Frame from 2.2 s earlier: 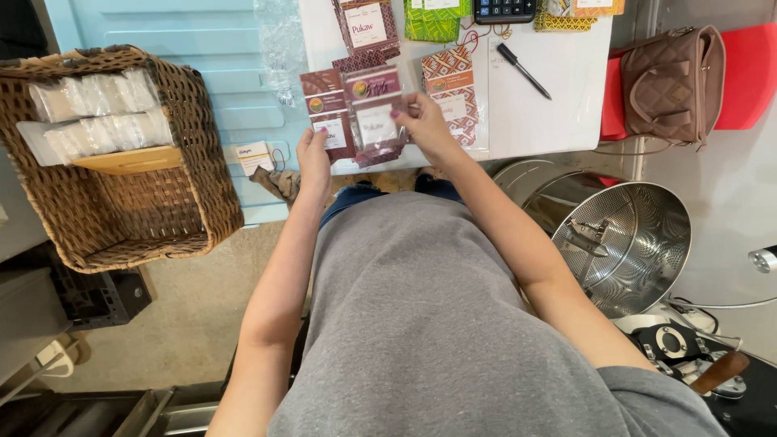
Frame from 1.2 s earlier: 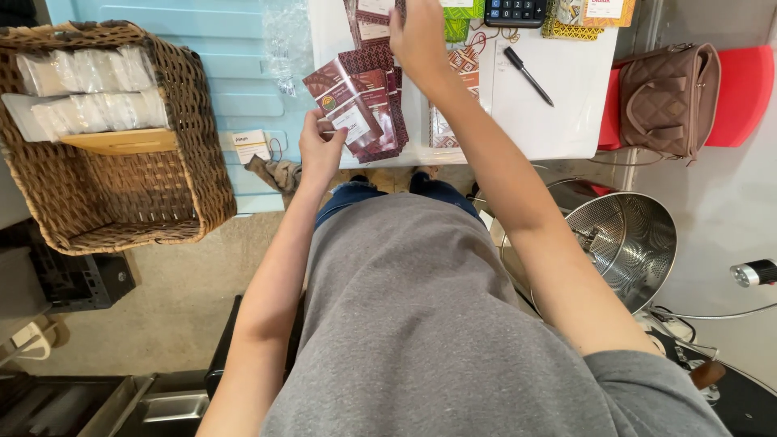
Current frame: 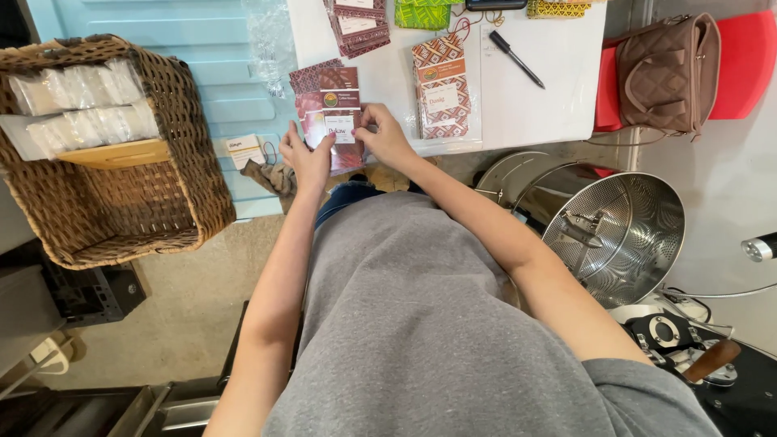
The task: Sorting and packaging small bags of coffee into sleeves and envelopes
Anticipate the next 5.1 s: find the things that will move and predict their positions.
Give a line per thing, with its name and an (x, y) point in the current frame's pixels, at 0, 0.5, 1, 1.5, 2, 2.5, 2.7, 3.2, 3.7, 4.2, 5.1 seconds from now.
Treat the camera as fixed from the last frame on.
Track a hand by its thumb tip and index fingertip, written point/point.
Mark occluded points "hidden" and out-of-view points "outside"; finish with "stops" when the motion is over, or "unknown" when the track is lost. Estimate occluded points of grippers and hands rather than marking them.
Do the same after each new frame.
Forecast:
single brown Pukaw sleeve: (340, 107) (360, 84) (378, 94) (374, 82) (374, 82) (374, 82) (374, 82) (374, 82) (374, 82) (374, 82) (386, 91)
stack of pinkish-red Pukaw sleeves: (316, 125) (320, 134) (329, 131) (328, 115) (332, 117) (331, 132) (328, 121) (331, 106) (352, 137) (321, 145) (312, 131)
thick stack of purple patterned Pukaw sleeves: (314, 83) (314, 83) (314, 83) (300, 95) (310, 102) (305, 116) (305, 107) (318, 86) (353, 93) (355, 112) (343, 102)
left hand: (336, 138)/(299, 121) (317, 132)/(303, 127) (319, 134)/(301, 128) (328, 121)/(298, 85) (326, 126)/(309, 80) (340, 132)/(307, 77) (330, 131)/(305, 71) (334, 121)/(320, 83) (346, 132)/(356, 116) (311, 139)/(314, 128) (304, 124)/(293, 111)
right hand: (354, 133)/(362, 128) (368, 113)/(372, 108) (389, 111)/(395, 82) (333, 128)/(341, 83) (336, 123)/(343, 81) (325, 138)/(351, 64) (332, 97)/(329, 72) (324, 105)/(334, 78) (359, 74)/(360, 69) (359, 80)/(359, 72) (377, 126)/(375, 108)

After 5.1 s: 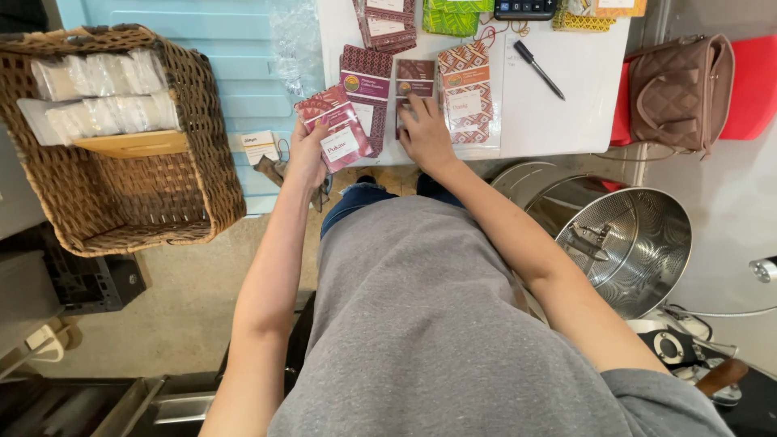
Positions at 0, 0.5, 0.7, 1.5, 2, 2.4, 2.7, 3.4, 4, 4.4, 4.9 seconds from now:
stack of pinkish-red Pukaw sleeves: (335, 127) (340, 129) (337, 125) (374, 116) (452, 112) (462, 105) (454, 104) (443, 146) (449, 137) (463, 138) (500, 145)
left hand: (328, 120)/(318, 106) (333, 122)/(318, 104) (332, 118)/(317, 98) (369, 112)/(389, 93) (440, 114)/(474, 111) (452, 114)/(476, 92) (457, 116)/(471, 92) (443, 148)/(452, 142) (440, 131)/(460, 133) (455, 131)/(474, 133) (499, 138)/(509, 139)
right hand: (401, 126)/(400, 108) (372, 130)/(373, 110) (363, 129)/(367, 105) (401, 135)/(411, 108) (463, 168)/(453, 73) (492, 114)/(525, 54) (493, 110)/(497, 93) (458, 146)/(461, 135) (458, 140)/(453, 128) (472, 138)/(468, 126) (516, 144)/(510, 133)

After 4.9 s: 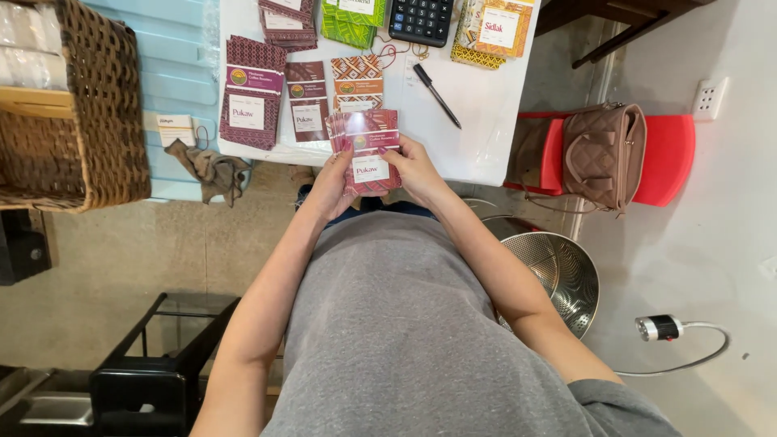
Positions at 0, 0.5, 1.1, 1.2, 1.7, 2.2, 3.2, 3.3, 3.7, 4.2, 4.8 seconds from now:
brown Pukaw coffee packet in clear plastic: (284, 4) (284, 4) (284, 4) (284, 4) (284, 4) (284, 4) (284, 4) (284, 4) outside outside outside
stack of pinkish-red Pukaw sleeves: (368, 152) (377, 156) (407, 131) (431, 134) (422, 138) stops
small stack of purple patterned Pukaw sleeves: (289, 28) (289, 28) (289, 28) (289, 28) (289, 28) (289, 28) (289, 28) (289, 28) outside outside outside
left hand: (353, 140)/(370, 146) (361, 144)/(379, 150) (311, 125)/(306, 111) (286, 117)/(284, 101) (344, 122)/(341, 119) outside outside outside outside outside outside
right hand: (374, 150)/(369, 139) (381, 155)/(376, 144) (409, 143)/(414, 121) (432, 144)/(439, 125) (424, 139)/(430, 130) (353, 79)/(363, 57) outside outside outside outside outside

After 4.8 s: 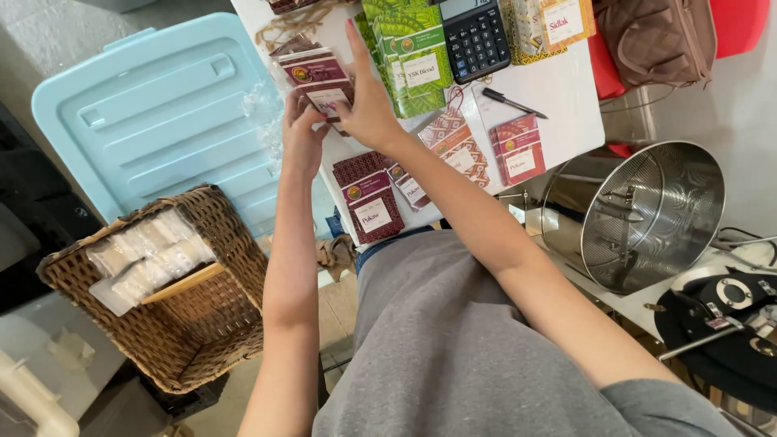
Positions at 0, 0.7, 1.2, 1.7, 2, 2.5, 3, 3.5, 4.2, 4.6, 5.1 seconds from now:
brown Pukaw coffee packet in clear plastic: (322, 87) (340, 117) (359, 110) (415, 167) (430, 174) (429, 189) (396, 247) (411, 223) (409, 188) (414, 180) (414, 180)
small stack of purple patterned Pukaw sleeves: (313, 68) (339, 99) (366, 81) (436, 157) (456, 164) (444, 166) (391, 226) (376, 230) (380, 247) (395, 242) (445, 228)
rubber-banded bundle of white coffee bags: hidden hidden hidden (407, 192) (418, 202) (421, 222) (381, 264) (373, 255) (365, 260) (375, 253) (419, 235)
left hand: (322, 119)/(312, 85) (344, 123)/(312, 81) (383, 159)/(343, 92) (423, 183)/(417, 155) (446, 197)/(429, 168) (444, 212)/(421, 184) (383, 251)/(385, 228) (380, 246)/(375, 224) (376, 251)/(366, 231) (393, 238)/(374, 215) (437, 233)/(427, 212)
right hand: (334, 103)/(350, 24) (348, 122)/(347, 86) (356, 141)/(375, 102) (444, 207)/(451, 158) (450, 211)/(460, 176) (453, 202)/(457, 189) (430, 259)/(424, 248) (427, 232)/(419, 221) (422, 196)/(423, 178) (414, 244)/(415, 223) (453, 250)/(450, 218)

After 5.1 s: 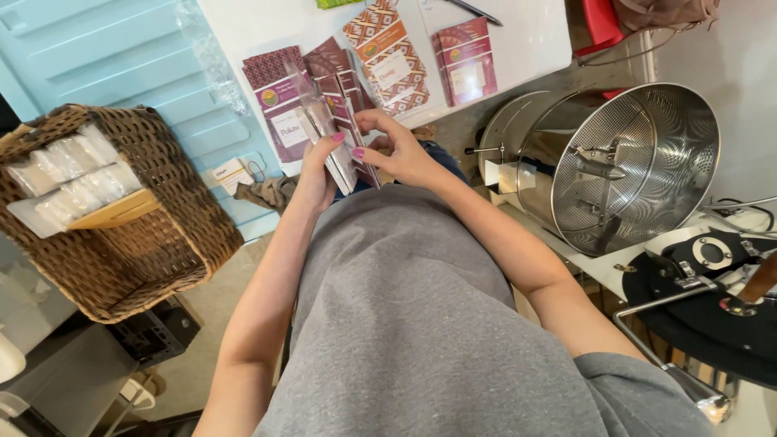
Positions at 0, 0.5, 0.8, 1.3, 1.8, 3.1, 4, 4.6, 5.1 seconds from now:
small stack of purple patterned Pukaw sleeves: (346, 125) (399, 109) (435, 108) (461, 83) (468, 88) (453, 95) (516, 47) (464, 89) (425, 135)
rubber-banded bundle of white coffee bags: (325, 141) (386, 131) (411, 126) (423, 127) (430, 123) (407, 142) (524, 64) (432, 110) (405, 161)
left hand: (343, 136)/(340, 117) (409, 118)/(400, 110) (433, 107)/(418, 101) (436, 114)/(424, 100) (447, 94)/(429, 93) (418, 137)/(427, 116) (545, 79)/(552, 58) (469, 133)/(462, 89) (439, 152)/(425, 130)
right hand: (352, 150)/(351, 113) (403, 144)/(400, 107) (442, 129)/(429, 95) (488, 79)/(468, 65) (470, 89)/(463, 75) (457, 92)/(444, 73) (522, 67)/(531, 26) (468, 110)/(483, 87) (431, 147)/(446, 127)

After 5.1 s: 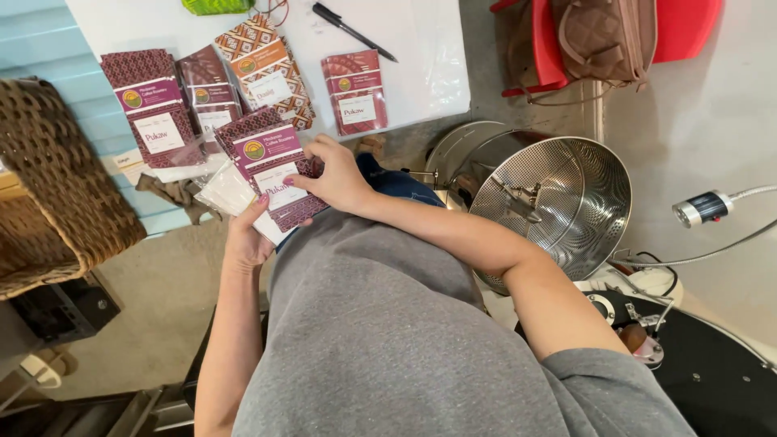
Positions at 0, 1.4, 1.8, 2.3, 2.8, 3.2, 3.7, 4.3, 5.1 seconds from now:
small stack of purple patterned Pukaw sleeves: (274, 170) (286, 167) (285, 149) (289, 148) (289, 146) (305, 114) (290, 130) (364, 84) (339, 100)
rubber-banded bundle of white coffee bags: (237, 197) (242, 194) (237, 178) (245, 173) (252, 165) (244, 146) (249, 160) (255, 167) (285, 164)
left hand: (275, 192)/(271, 166) (267, 190)/(279, 166) (265, 177)/(280, 146) (281, 177)/(280, 143) (271, 157)/(257, 144) (249, 151)/(186, 131) (248, 163)/(272, 125) (227, 170)/(268, 134) (261, 148)/(295, 139)
right hand: (286, 181)/(308, 162) (312, 162)/(318, 138) (318, 147)/(323, 121) (318, 151)/(313, 127) (307, 148)/(311, 128) (326, 123)/(324, 101) (309, 135)/(309, 109) (373, 93)/(383, 74) (285, 172)/(280, 169)

